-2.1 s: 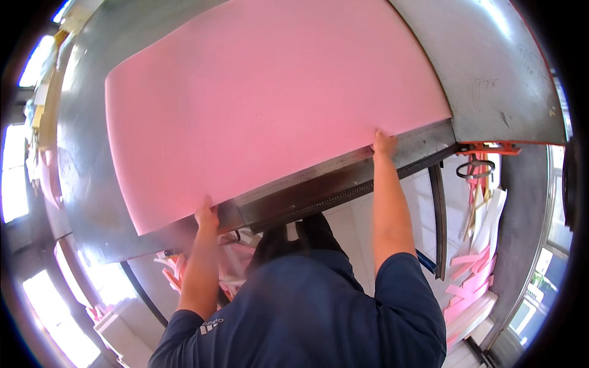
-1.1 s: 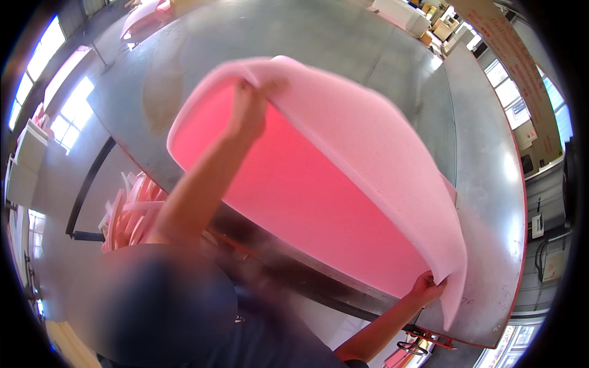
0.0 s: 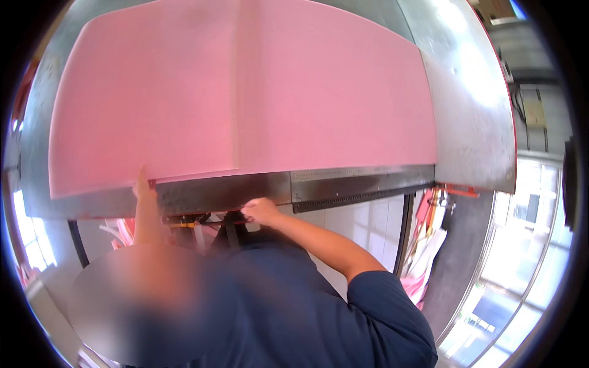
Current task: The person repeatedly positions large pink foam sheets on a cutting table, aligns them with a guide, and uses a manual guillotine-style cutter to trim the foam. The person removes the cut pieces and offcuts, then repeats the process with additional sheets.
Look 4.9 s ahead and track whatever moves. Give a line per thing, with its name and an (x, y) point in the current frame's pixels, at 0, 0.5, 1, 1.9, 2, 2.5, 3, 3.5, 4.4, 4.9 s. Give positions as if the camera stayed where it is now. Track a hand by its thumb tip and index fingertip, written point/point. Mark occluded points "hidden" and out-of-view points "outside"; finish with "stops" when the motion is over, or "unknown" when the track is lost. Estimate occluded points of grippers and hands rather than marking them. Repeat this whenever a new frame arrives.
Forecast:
large folded pink foam sheet: (244, 92) (263, 97) (275, 95) (199, 87) (193, 91) (198, 90) (210, 105) (277, 97) (320, 89) (319, 80)
sliding metal cutting table with guide fence: (248, 191) (248, 191) (248, 191) (248, 191) (248, 191) (248, 191) (248, 191) (248, 191) outside outside
left hand: (142, 165)/(142, 168) (133, 163)/(137, 167) (130, 166)/(135, 174) (117, 161)/(117, 170) (121, 161)/(120, 172) (126, 164)/(124, 174) (122, 173)/(128, 180) (220, 115)/(207, 99) (242, 140)/(237, 120) (235, 154)/(231, 134)
right hand: (241, 210)/(243, 211) (294, 181)/(290, 186) (316, 168)/(315, 172) (324, 158)/(332, 149) (326, 157)/(333, 149) (326, 159)/(335, 149) (320, 163)/(329, 151) (327, 160)/(340, 148) (328, 154)/(340, 141) (329, 153)/(341, 141)

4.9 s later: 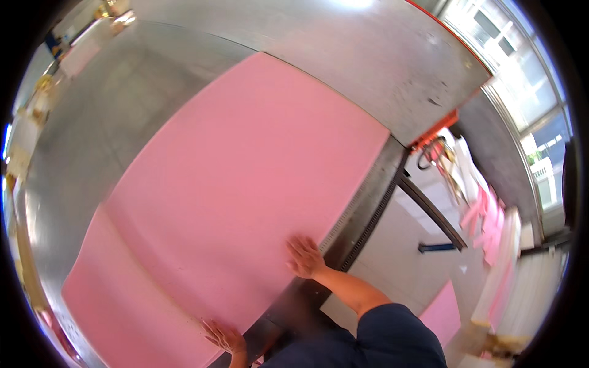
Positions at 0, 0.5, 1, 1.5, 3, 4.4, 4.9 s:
large folded pink foam sheet: (216, 216) (210, 235) (202, 280) (207, 299) (208, 241) (267, 191) (280, 185)
sliding metal cutting table with guide fence: (124, 110) (116, 149) (278, 313) (116, 184) (112, 124) (200, 118) (216, 138)
left hand: (229, 325)/(211, 319) (242, 320)/(225, 317) (239, 325)/(221, 323) (249, 338)/(231, 338) (248, 323)/(229, 318) (261, 271)/(247, 262) (257, 252)/(246, 245)
right hand: (289, 262)/(287, 243) (295, 256)/(293, 238) (295, 255)/(293, 237) (301, 266)/(299, 248) (308, 250)/(307, 228) (322, 206)/(323, 189) (317, 196)/(319, 181)

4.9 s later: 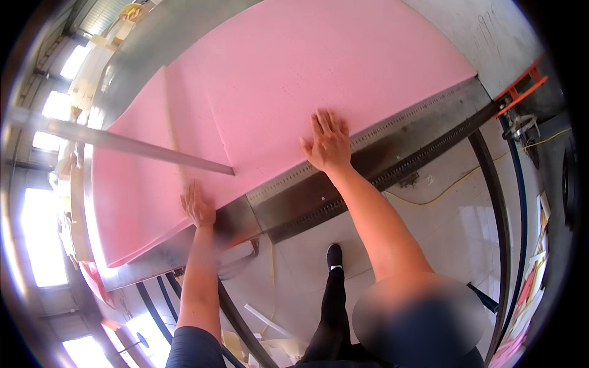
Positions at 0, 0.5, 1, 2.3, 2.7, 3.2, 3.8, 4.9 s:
large folded pink foam sheet: (253, 106) (167, 137) (142, 120) (152, 89) (142, 81) (132, 84) (130, 88) (114, 116)
square pink foam piece: hidden (301, 55) (256, 7) outside outside outside outside outside
sliding metal cutting table with guide fence: (166, 41) (179, 34) outside outside outside outside outside outside
left hand: (207, 193)/(197, 181) (209, 174)/(200, 163) (200, 170)/(188, 157) (197, 148)/(190, 135) (194, 131)/(187, 116) (186, 117)/(170, 108) (125, 176)/(131, 175) unknown
right hand: (305, 138)/(316, 114) (297, 122)/(309, 100) (288, 114)/(299, 89) (303, 109)/(318, 82) (302, 93)/(318, 67) (317, 64)/(334, 41) (167, 95)/(169, 69) (349, 7)/outside

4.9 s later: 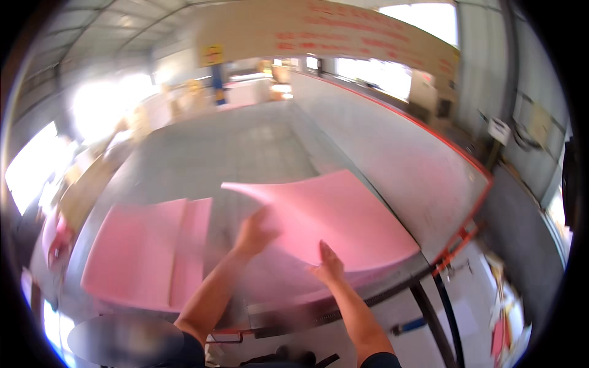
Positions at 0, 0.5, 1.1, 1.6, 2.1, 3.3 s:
square pink foam piece: (331, 216) (280, 152) (193, 174) (258, 180) (294, 221) (308, 248)
left hand: (271, 236)/(267, 215) (252, 324)/(211, 310) (167, 274)/(153, 267) (177, 267)/(174, 267) (207, 244)/(189, 241) (229, 306)/(225, 314)
right hand: (309, 266)/(320, 243) (281, 106)/(278, 101) (386, 2)/(367, 5) (361, 70)/(357, 73) (320, 234)/(324, 229) (412, 274)/(412, 276)

